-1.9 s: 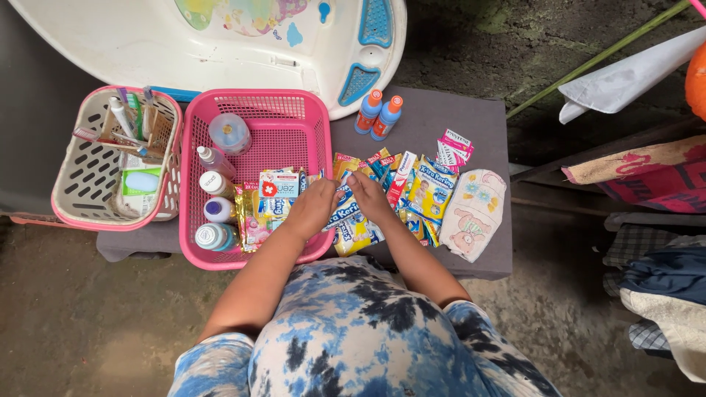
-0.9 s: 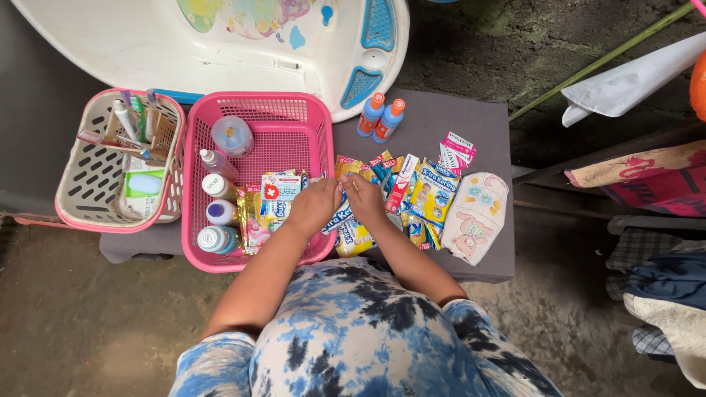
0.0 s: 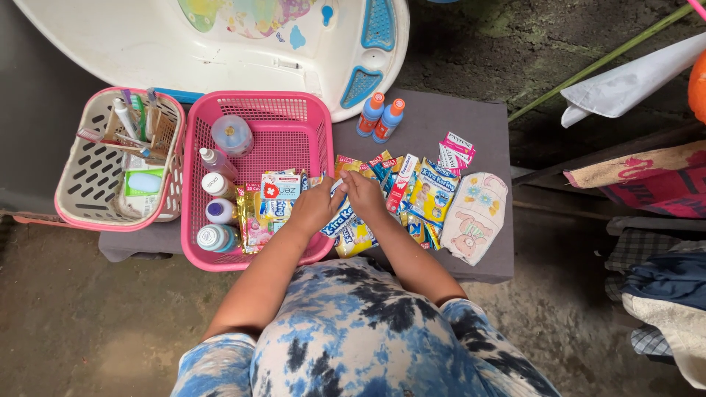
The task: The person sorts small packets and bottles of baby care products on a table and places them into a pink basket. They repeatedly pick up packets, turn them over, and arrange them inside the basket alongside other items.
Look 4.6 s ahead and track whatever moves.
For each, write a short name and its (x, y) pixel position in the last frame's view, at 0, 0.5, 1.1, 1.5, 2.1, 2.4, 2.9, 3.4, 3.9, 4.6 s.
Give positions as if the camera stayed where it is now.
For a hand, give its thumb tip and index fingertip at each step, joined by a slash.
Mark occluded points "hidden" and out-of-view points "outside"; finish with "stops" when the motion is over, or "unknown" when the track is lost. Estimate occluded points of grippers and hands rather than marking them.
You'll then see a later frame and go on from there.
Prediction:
blue and yellow X-tra Kering diaper packet: (340, 211) (341, 208) (343, 202) (341, 200) (339, 198) (334, 194) (330, 186) (329, 186) (328, 187) (320, 186)
left hand: (345, 186)/(334, 191) (348, 188)/(335, 194) (341, 180)/(329, 187) (338, 178)/(329, 184) (335, 175)/(329, 183) (328, 169)/(322, 179) (317, 163)/(314, 174) (312, 163)/(312, 175) (314, 165)/(312, 175) (305, 164)/(305, 173)
right hand: (342, 171)/(344, 187) (354, 161)/(349, 178) (358, 162)/(350, 181) (358, 161)/(348, 181) (352, 159)/(353, 169) (344, 164)/(352, 156) (319, 192)/(320, 184) (318, 191)/(319, 186) (316, 195)/(316, 193) (305, 204)/(310, 226)

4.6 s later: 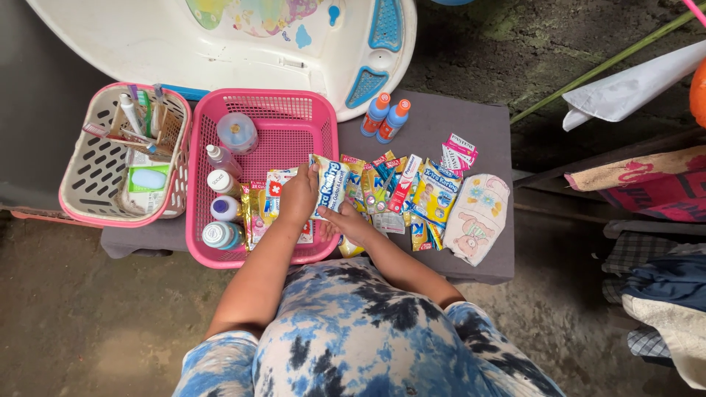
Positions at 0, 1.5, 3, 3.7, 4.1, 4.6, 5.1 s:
blue and yellow X-tra Kering diaper packet: (329, 186) (322, 198) (329, 195) (357, 186) (361, 187) (360, 185) (358, 182)
left hand: (315, 164)/(313, 173) (318, 177)/(311, 181) (325, 175)/(325, 168) (322, 178)/(327, 174) (315, 211)/(328, 201) stops
right hand: (314, 204)/(318, 226) (332, 168)/(333, 173) (337, 195)/(344, 183) (363, 182)/(369, 183) (369, 184)/(375, 188) (362, 181)/(366, 186) (360, 178)/(364, 183)

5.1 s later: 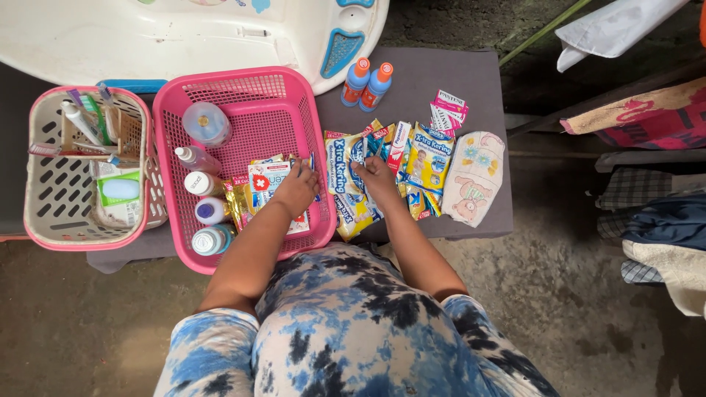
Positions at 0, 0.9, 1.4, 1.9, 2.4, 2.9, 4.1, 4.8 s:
blue and yellow X-tra Kering diaper packet: (347, 167) (317, 161) (306, 170) (301, 177) stops
left hand: (303, 197)/(317, 186) (304, 202)/(306, 186) (299, 203)/(300, 184) (298, 208)/(293, 202) (302, 215)/(291, 203) (305, 214)/(289, 197) (301, 204)/(288, 191) (296, 204)/(289, 191)
right hand: (349, 162)/(354, 165) (313, 163)/(325, 157) (307, 171)/(312, 162) (308, 173)/(305, 163) (304, 175)/(301, 163) (298, 177)/(302, 164) (305, 184)/(305, 175) (308, 182)/(306, 175)

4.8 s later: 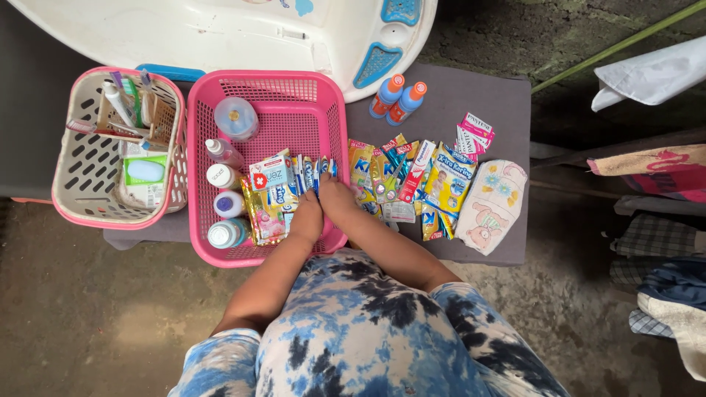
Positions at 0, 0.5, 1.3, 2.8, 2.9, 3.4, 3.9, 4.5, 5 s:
white Zen soap box with red cross: (269, 174) (269, 174) (268, 168) (254, 153) (252, 153) (248, 148) (252, 155) (252, 158) (264, 166)
left hand: (315, 205)/(310, 190) (318, 213)/(310, 194) (274, 185)/(270, 153) (288, 178)/(263, 167) (289, 178)/(264, 167) (289, 183)/(269, 174) (297, 197)/(265, 177) (294, 192)/(263, 179) (292, 191)/(267, 179)
right hand: (330, 185)/(329, 177) (304, 182)/(301, 160) (313, 188)/(286, 182) (264, 148)/(264, 142) (254, 145)/(262, 146) (253, 152)/(276, 162) (265, 162)/(278, 165) (290, 146)/(284, 133) (300, 188)/(298, 161)

